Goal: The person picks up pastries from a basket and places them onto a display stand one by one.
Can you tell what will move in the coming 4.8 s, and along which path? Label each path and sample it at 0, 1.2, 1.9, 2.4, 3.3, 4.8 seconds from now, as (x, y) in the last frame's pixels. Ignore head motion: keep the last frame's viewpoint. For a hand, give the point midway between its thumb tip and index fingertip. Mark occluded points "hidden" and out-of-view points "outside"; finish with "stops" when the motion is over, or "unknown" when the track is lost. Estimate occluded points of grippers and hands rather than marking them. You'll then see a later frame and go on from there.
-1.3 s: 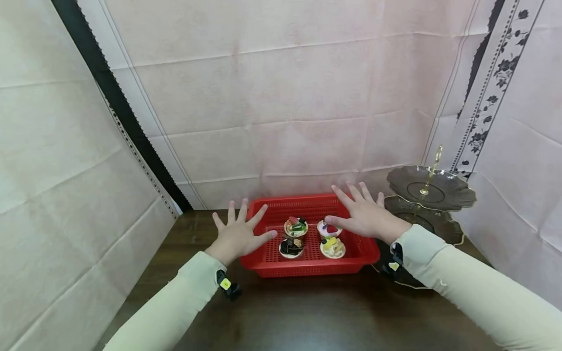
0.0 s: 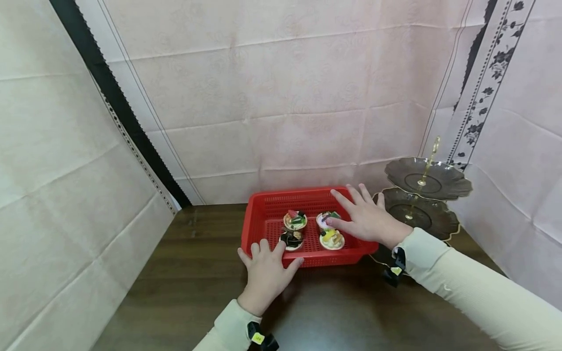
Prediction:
pink cream cupcake with strawberry: (328, 221) (328, 221) (325, 220) (326, 220) (327, 213) (354, 184)

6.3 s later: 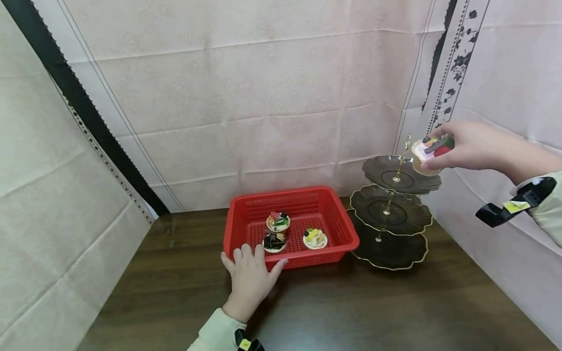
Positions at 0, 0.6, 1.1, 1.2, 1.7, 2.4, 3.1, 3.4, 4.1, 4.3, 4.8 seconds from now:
pink cream cupcake with strawberry: (430, 155) (429, 163) (417, 164) (416, 165) (415, 164) stops
right hand: (422, 151) (422, 162) (413, 163) (413, 162) (410, 161) (408, 160) (406, 158) (411, 149) (423, 147) (405, 157) (354, 171)

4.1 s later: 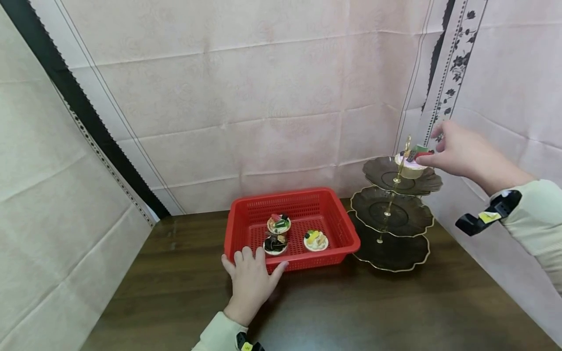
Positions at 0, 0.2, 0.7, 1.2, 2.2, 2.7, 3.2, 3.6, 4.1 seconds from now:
right hand: (422, 148) (404, 158) (353, 172) (317, 183) (286, 208) (278, 217) (274, 223) stops

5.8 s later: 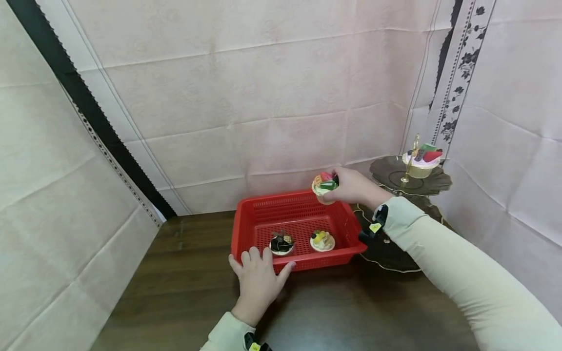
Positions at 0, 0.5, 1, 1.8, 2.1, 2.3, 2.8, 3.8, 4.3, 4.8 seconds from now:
cupcake with red and green fruit topping: (326, 186) (358, 165) (388, 167) (399, 171) stops
right hand: (322, 188) (355, 168) (386, 166) (398, 167) (401, 167) (401, 169) (403, 167) (388, 184) (347, 206) (321, 220)

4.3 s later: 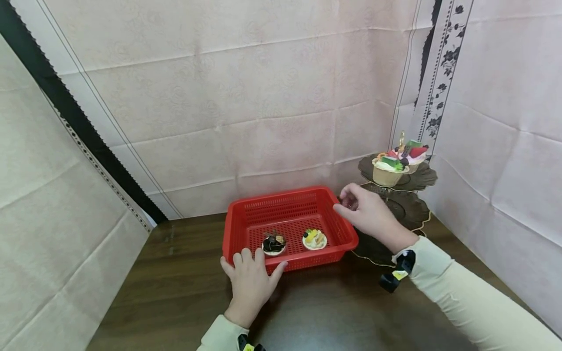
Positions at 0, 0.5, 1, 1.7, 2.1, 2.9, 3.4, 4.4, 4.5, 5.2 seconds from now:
cupcake with yellow fruit topping: (314, 239) (314, 239) (312, 238) (310, 237) (313, 232) (340, 223) (375, 225) (408, 210) (409, 208) (406, 202)
right hand: (337, 204) (312, 219) (307, 232) (307, 241) (307, 235) (334, 217) (367, 220) (405, 207) stops

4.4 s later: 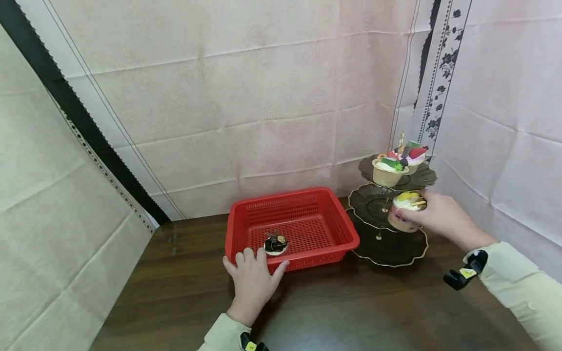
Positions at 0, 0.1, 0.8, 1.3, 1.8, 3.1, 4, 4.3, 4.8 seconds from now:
cupcake with yellow fruit topping: (407, 210) (409, 208) (406, 201) (401, 200) stops
right hand: (405, 206) (406, 206) (404, 205) (397, 194) (391, 184) (421, 188) (374, 212) (339, 217) (296, 227)

